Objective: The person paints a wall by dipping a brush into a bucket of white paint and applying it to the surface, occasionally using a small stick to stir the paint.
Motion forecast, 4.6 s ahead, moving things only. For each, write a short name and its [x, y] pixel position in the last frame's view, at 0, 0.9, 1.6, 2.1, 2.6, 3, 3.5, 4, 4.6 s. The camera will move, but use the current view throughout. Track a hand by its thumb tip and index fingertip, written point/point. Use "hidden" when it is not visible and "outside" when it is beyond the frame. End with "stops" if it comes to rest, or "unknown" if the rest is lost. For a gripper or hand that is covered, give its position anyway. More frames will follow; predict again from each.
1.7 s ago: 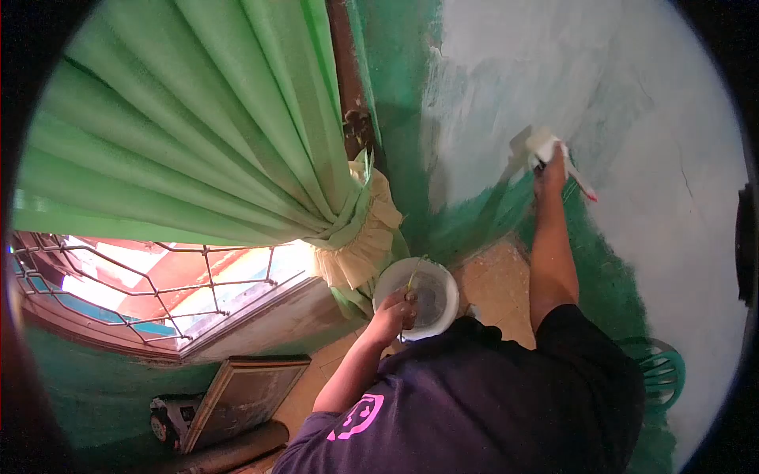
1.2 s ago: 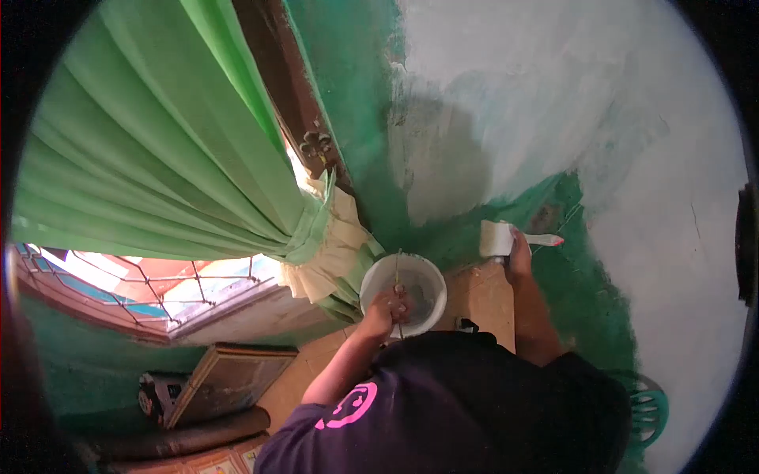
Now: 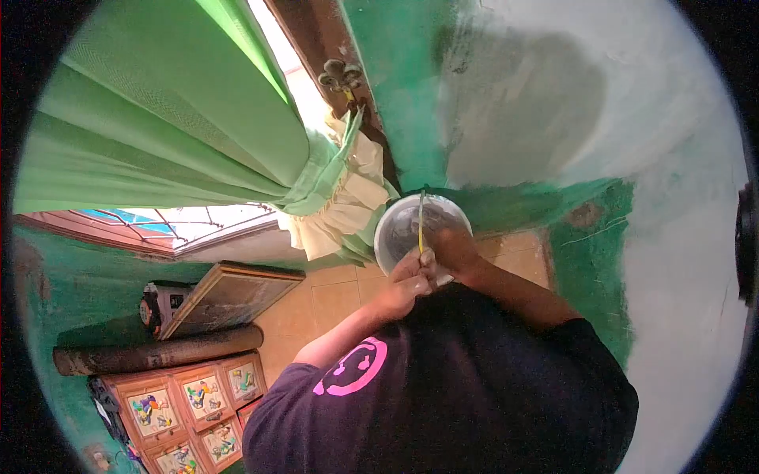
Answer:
wide white paintbrush with red handle tip: [434, 236] [422, 232] [413, 232] [413, 234] [455, 242] [515, 242] [568, 198] [565, 186] [593, 165]
small white paint bucket with wire handle: [422, 238] [403, 233] [402, 237] [410, 242] [417, 252] [442, 254] [477, 251] [469, 253] [453, 256]
left hand: [426, 287]/[428, 261] [418, 285]/[415, 262] [417, 295]/[419, 270] [418, 295]/[421, 263] [422, 299]/[419, 272] [434, 287]/[432, 263] [460, 272]/[453, 254] [450, 278]/[442, 261] [436, 278]/[433, 261]
right hand: [427, 239]/[420, 227] [410, 259]/[408, 241] [401, 249]/[400, 236] [410, 242]/[412, 238] [449, 257]/[450, 239] [512, 259]/[518, 249] [579, 198]/[572, 187] [572, 183]/[570, 173] [594, 169]/[592, 158]

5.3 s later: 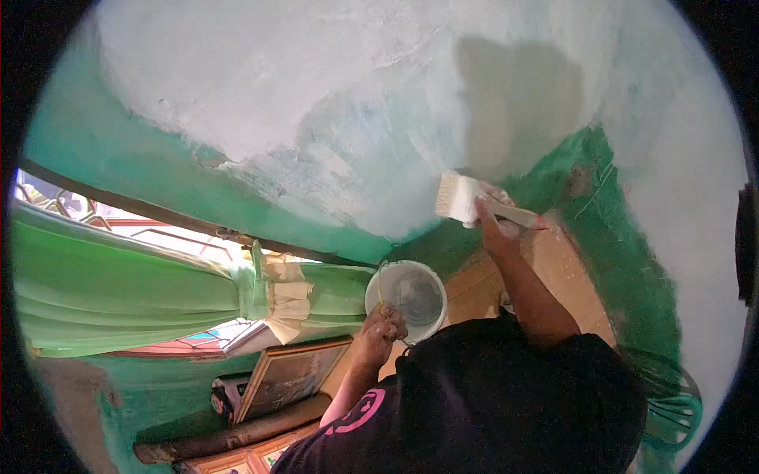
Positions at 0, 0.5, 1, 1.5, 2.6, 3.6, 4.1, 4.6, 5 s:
wide white paintbrush with red handle tip: [478, 203] [475, 186] [490, 170] [466, 148] [432, 183] [359, 214] [390, 228] [427, 248] [449, 260]
small white paint bucket with wire handle: [406, 300] [428, 291] [443, 296] [447, 314] [470, 280] [481, 321] [499, 304] [504, 267] [491, 282]
left hand: [389, 321]/[388, 314] [414, 316]/[405, 312] [429, 318]/[424, 313] [439, 337]/[431, 311] [461, 297]/[452, 291] [466, 345]/[466, 333] [462, 321]/[457, 299] [469, 274]/[485, 271] [486, 273]/[502, 273]
right hand: [476, 195]/[477, 181] [476, 187]/[473, 175] [489, 178]/[484, 164] [472, 166]/[452, 152] [453, 216]/[441, 209] [391, 240]/[383, 243] [422, 256]/[414, 259] [464, 274]/[440, 285] [482, 257]/[475, 264]

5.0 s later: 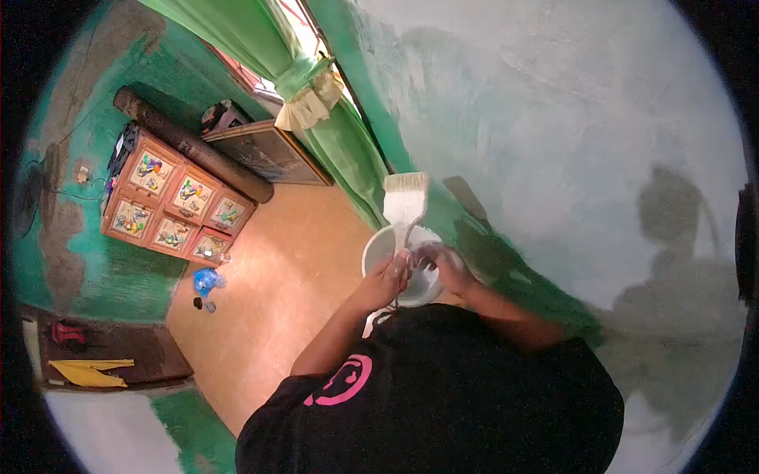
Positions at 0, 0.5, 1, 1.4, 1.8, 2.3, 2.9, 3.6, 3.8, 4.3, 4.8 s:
wide white paintbrush with red handle tip: [403, 217] [421, 248] [394, 279] [403, 270] [395, 247] [398, 247] [381, 268] [355, 130] [386, 87] [366, 48] [388, 81]
small white paint bucket with wire handle: [404, 265] [433, 267] [436, 254] [406, 248] [375, 246] [379, 246] [391, 247] [437, 254] [444, 254] [454, 260] [460, 255]
left hand: [405, 255]/[413, 272] [416, 282]/[423, 289] [391, 310]/[393, 295] [397, 289]/[396, 282] [389, 276]/[386, 276] [389, 276]/[390, 273] [358, 284]/[366, 279] [351, 173]/[338, 140] [381, 138]/[369, 101] [365, 110]/[358, 67] [364, 138]/[369, 108]
right hand: [426, 250]/[419, 247] [422, 245]/[408, 252] [451, 227]/[450, 237] [420, 234]/[411, 243] [395, 243]/[387, 246] [394, 243]/[387, 246] [415, 229]/[403, 235] [451, 231]/[438, 242] [455, 233]/[439, 243] [458, 232]/[447, 243] [466, 231]/[454, 239]

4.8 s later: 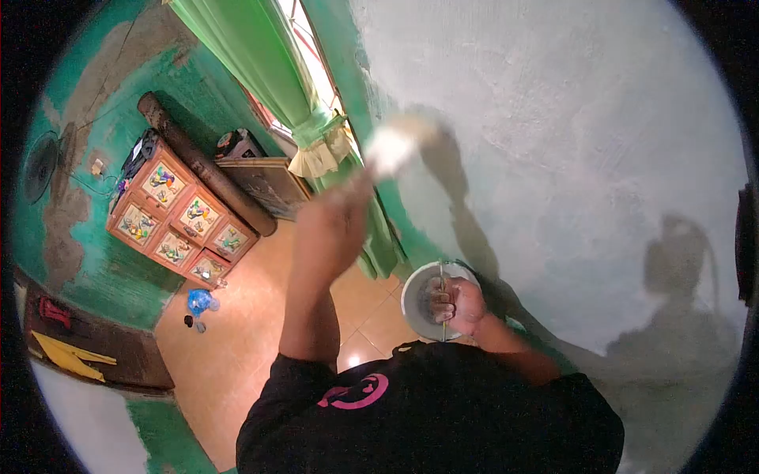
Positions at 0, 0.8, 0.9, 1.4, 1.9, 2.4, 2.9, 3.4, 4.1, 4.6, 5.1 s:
wide white paintbrush with red handle tip: [388, 152] [391, 165] [386, 150] [414, 235] [429, 195] [419, 151] [393, 182] [404, 246] [406, 191] [381, 155] [393, 226]
small white paint bucket with wire handle: [441, 301] [435, 305] [436, 306] [443, 307] [436, 307] [435, 308] [427, 305] [428, 300] [398, 307] [379, 309] [392, 298]
left hand: [365, 197]/[371, 172] [375, 192]/[378, 168] [378, 191]/[375, 163] [401, 248]/[405, 237] [415, 229]/[420, 205] [402, 198]/[404, 171] [383, 213]/[382, 190] [395, 253]/[398, 241] [391, 220]/[393, 192] [364, 192]/[363, 162] [382, 244]/[375, 244]
right hand: [448, 280]/[437, 287] [446, 280]/[440, 289] [446, 280]/[440, 288] [450, 281]/[445, 289] [444, 284]/[436, 292] [442, 281]/[437, 290] [434, 281]/[428, 288] [436, 281]/[430, 286] [416, 290]/[409, 293] [399, 288]/[394, 293] [407, 275]/[405, 281]

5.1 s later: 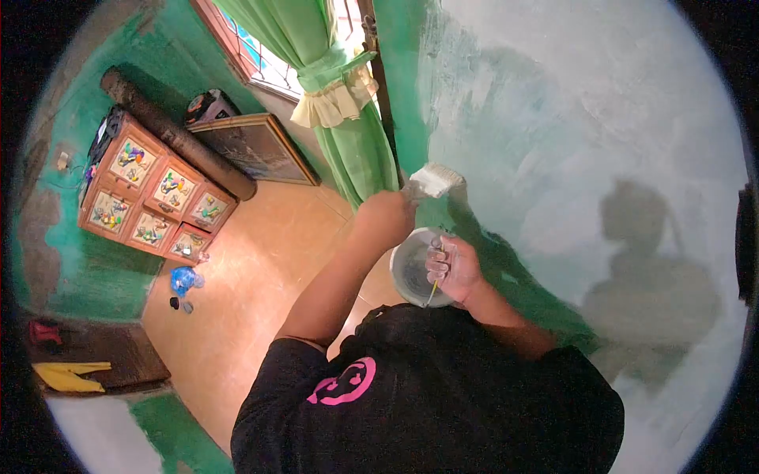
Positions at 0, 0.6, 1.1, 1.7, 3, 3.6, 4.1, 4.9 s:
wide white paintbrush with red handle tip: [426, 184] [469, 154] [469, 149] [457, 176] [397, 264] [390, 247] [407, 248] [424, 244]
small white paint bucket with wire handle: [428, 267] [445, 263] [460, 264] [466, 266] [407, 249] [380, 250] [391, 246] [407, 247]
left hand: [415, 205]/[404, 205] [453, 192]/[450, 162] [456, 185]/[451, 161] [443, 207]/[443, 183] [380, 283]/[378, 277] [383, 266]/[381, 266] [390, 265]/[389, 266] [410, 276]/[408, 274]
right hand: [444, 240]/[441, 246] [453, 234]/[449, 244] [468, 234]/[465, 243] [469, 236]/[470, 246] [448, 228]/[433, 239] [419, 239]/[401, 250] [428, 240]/[412, 250] [440, 241]/[427, 250]

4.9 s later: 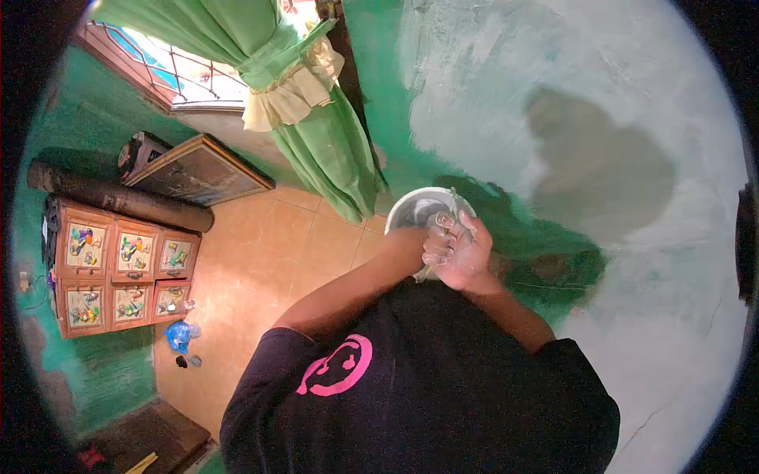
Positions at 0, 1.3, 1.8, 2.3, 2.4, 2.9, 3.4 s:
wide white paintbrush with red handle tip: [429, 216] hidden [415, 203] [513, 86] [504, 107] [502, 119] [516, 89]
small white paint bucket with wire handle: [431, 230] [465, 227] [492, 225] [489, 225] [494, 225] [510, 224] [504, 231]
left hand: [427, 254]/[423, 252] [455, 253]/[453, 244] [397, 238]/[394, 226] [481, 120]/[475, 93] [476, 135]/[470, 111] [481, 155]/[470, 132] [496, 127]/[488, 122]
right hand: [465, 213]/[452, 227] [497, 215]/[482, 228] [527, 208]/[510, 216] [531, 206]/[513, 214] [534, 205]/[517, 213] [541, 202]/[526, 207] [535, 205]/[520, 214]

